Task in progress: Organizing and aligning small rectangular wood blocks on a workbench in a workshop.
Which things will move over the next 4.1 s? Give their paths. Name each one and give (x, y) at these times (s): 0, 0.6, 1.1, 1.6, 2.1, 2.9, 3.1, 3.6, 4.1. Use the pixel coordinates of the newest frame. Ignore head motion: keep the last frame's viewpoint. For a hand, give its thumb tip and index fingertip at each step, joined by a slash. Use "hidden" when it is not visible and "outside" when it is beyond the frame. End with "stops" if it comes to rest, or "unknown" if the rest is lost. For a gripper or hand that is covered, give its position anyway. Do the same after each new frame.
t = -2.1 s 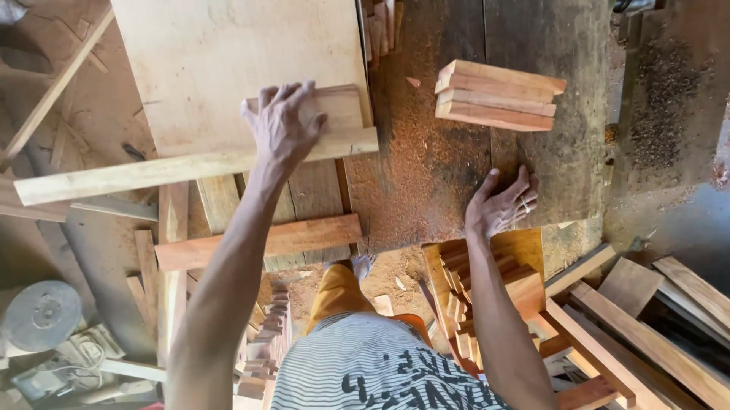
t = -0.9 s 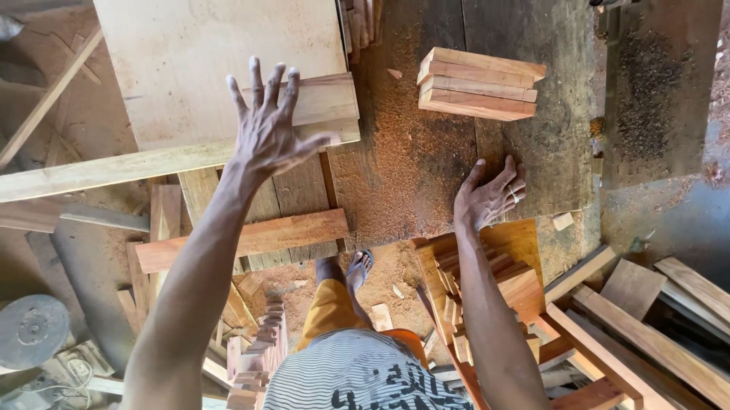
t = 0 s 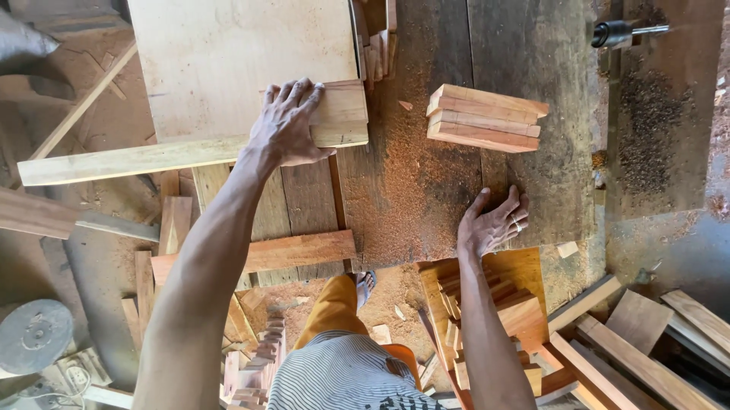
plywood saw sled with wooden fence: (245, 80) (243, 55) (238, 31) (238, 69) (227, 60) (234, 88) (237, 95) (236, 89) (235, 87)
pale tan wood block: (313, 105) (313, 87) (312, 74) (330, 145) (260, 101) (299, 141) (308, 138) (311, 130) (311, 130)
left hand: (332, 158)/(317, 84) (331, 142)/(316, 67) (330, 130)/(318, 53) (349, 180)/(331, 118) (268, 116)/(262, 110) (311, 153)/(286, 117) (314, 150)/(298, 117) (308, 140)/(304, 112) (304, 140)/(304, 113)
right hand: (488, 191)/(516, 188) (487, 192)/(516, 188) (491, 195)/(519, 191) (498, 192)/(530, 188) (482, 206)/(509, 192) stops

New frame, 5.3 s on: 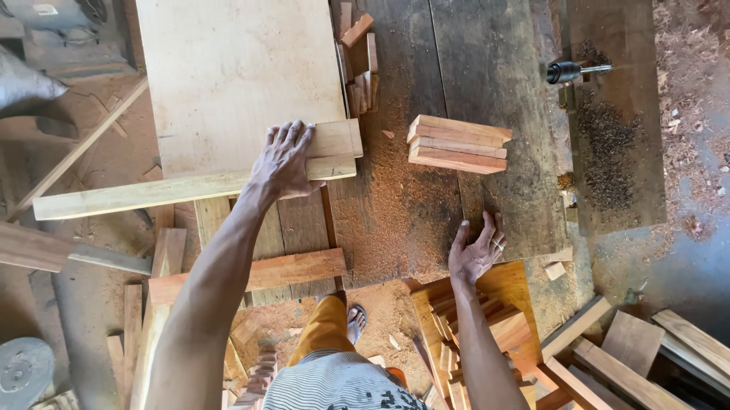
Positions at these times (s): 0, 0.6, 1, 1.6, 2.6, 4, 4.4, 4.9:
plywood saw sled with wooden fence: (243, 100) (245, 88) (243, 84) (220, 63) (232, 147) (232, 147) (232, 147) (230, 162)
pale tan wood block: (314, 141) (314, 134) (313, 129) (311, 126) (397, 250) outside outside hidden
reddish-brown wood block: (457, 161) (457, 161) (457, 161) (457, 161) (457, 161) (411, 230) (280, 222) (300, 201)
left hand: (320, 187)/(308, 123) (320, 181)/(307, 117) (318, 177)/(307, 112) (325, 170)/(307, 111) (384, 282)/(378, 277) (394, 243)/(406, 218) (280, 219)/(277, 201) (301, 216)/(283, 186)
right hand: (467, 222)/(487, 212) (468, 225)/(488, 214) (472, 229)/(491, 217) (479, 235)/(500, 223) (453, 335)/(493, 308) (527, 309)/(557, 307) (464, 243)/(490, 233) (464, 240)/(489, 234)

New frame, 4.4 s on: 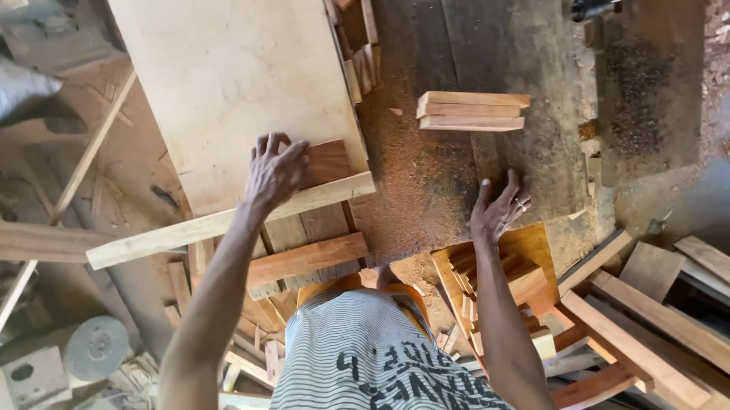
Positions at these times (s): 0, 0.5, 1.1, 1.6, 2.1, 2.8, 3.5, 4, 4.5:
plywood saw sled with wooden fence: (245, 114) (251, 109) (253, 108) (258, 111) (255, 109) (256, 107) (254, 98) (254, 88) (253, 88)
reddish-brown wood block: (306, 166) (324, 146) (322, 141) (322, 147) (320, 143) (323, 145) (324, 142) (319, 125) (319, 128)
left hand: (308, 163)/(303, 145) (327, 159)/(307, 130) (317, 155)/(312, 127) (320, 154)/(324, 129) (321, 153)/(324, 129) (321, 149)/(325, 128) (343, 190)/(323, 125) (342, 181)/(323, 118) (341, 184)/(320, 117)

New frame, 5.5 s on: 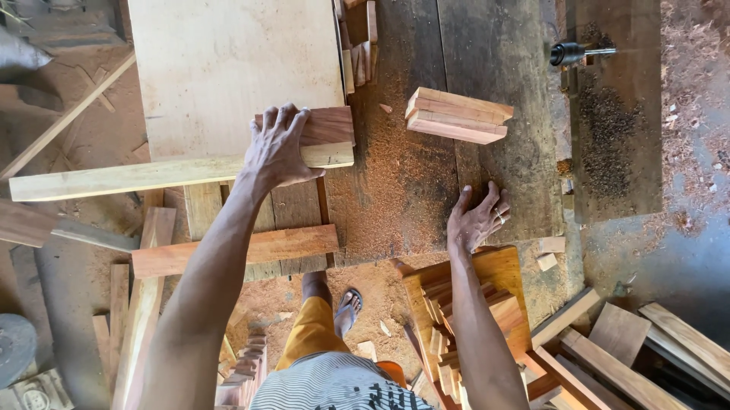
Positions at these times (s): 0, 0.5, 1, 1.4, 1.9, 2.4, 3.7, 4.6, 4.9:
plywood saw sled with wooden fence: (240, 87) (240, 86) (237, 73) (229, 60) (224, 36) (220, 17) (238, 103) (235, 113) (232, 114)
reddish-brown wood block: (303, 126) (304, 126) (302, 118) (298, 109) (299, 94) (296, 75) (275, 161) (303, 150) (303, 152)
left hand: (320, 182)/(305, 112) (320, 180)/(306, 111) (318, 171)/(304, 105) (313, 159)/(300, 90) (312, 148)/(300, 80) (307, 131)/(295, 66) (290, 166)/(274, 141) (308, 163)/(295, 134) (306, 163)/(293, 133)
right hand: (468, 189)/(493, 183) (469, 189)/(494, 183) (468, 187)/(494, 181) (467, 189)/(492, 184) (468, 193)/(493, 187) (468, 199)/(493, 192) (466, 208)/(489, 203) stops

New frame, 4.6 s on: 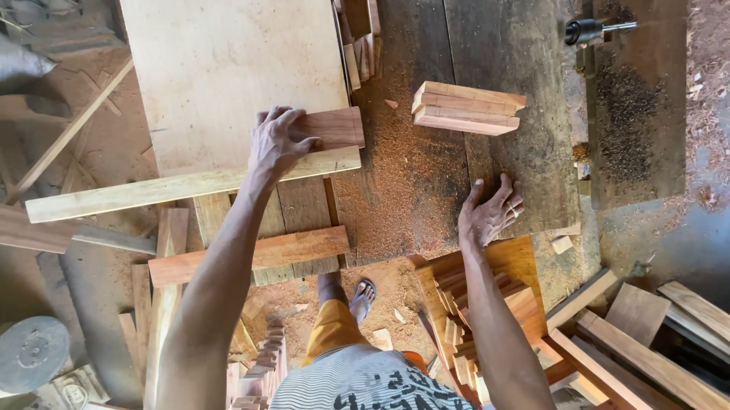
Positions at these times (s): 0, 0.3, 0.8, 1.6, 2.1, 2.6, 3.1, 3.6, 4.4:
plywood saw sled with wooden fence: (242, 96) (239, 95) (236, 94) (237, 72) (237, 70) (235, 71) (229, 57) (231, 34) (232, 50)
reddish-brown wood block: (311, 131) (312, 132) (313, 133) (312, 123) (314, 116) (315, 118) (311, 112) (308, 96) (325, 165)
left hand: (318, 144)/(302, 114) (316, 144)/(301, 113) (332, 182)/(302, 108) (327, 176)/(305, 104) (328, 173)/(322, 111) (329, 170)/(323, 110) (324, 160)/(319, 99) (323, 151)/(319, 89) (340, 204)/(333, 146)
right hand: (480, 183)/(505, 176) (480, 183)/(504, 176) (478, 182)/(503, 174) (478, 185)/(503, 178) (481, 183)/(506, 176) (481, 184)/(507, 177) (480, 187)/(506, 180) (482, 194)/(508, 186) (498, 210)/(524, 202)

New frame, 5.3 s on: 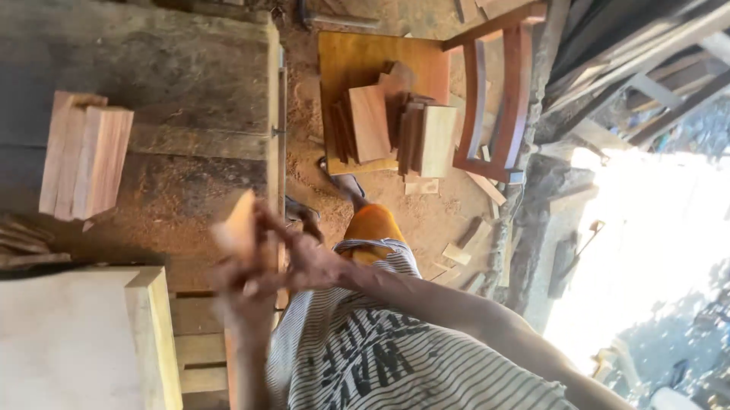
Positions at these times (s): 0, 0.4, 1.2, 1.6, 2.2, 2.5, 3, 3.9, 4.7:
plywood saw sled with wooden fence: (74, 339) (74, 339) (74, 339) (74, 339) outside outside outside outside outside
reddish-brown wood block: (237, 233) (422, 118) (450, 136) stops
reddish-brown wood block: (107, 163) (107, 163) (155, 166) (103, 353) (121, 328) (111, 321) (107, 321) (85, 348) (66, 340)
left hand: (269, 275)/(240, 260) (338, 222)/(327, 206) (155, 192)/(127, 175) (76, 381)/(60, 371) (122, 336)/(80, 348) (119, 333)/(80, 343) (118, 330)/(77, 336) (127, 324)/(38, 356) (136, 327)/(41, 336)
right hand: (256, 272)/(257, 201) (398, 140)/(436, 121) (299, 141)/(319, 95) (206, 151)/(206, 115) (208, 154)/(211, 124) (213, 149)/(214, 120) stops

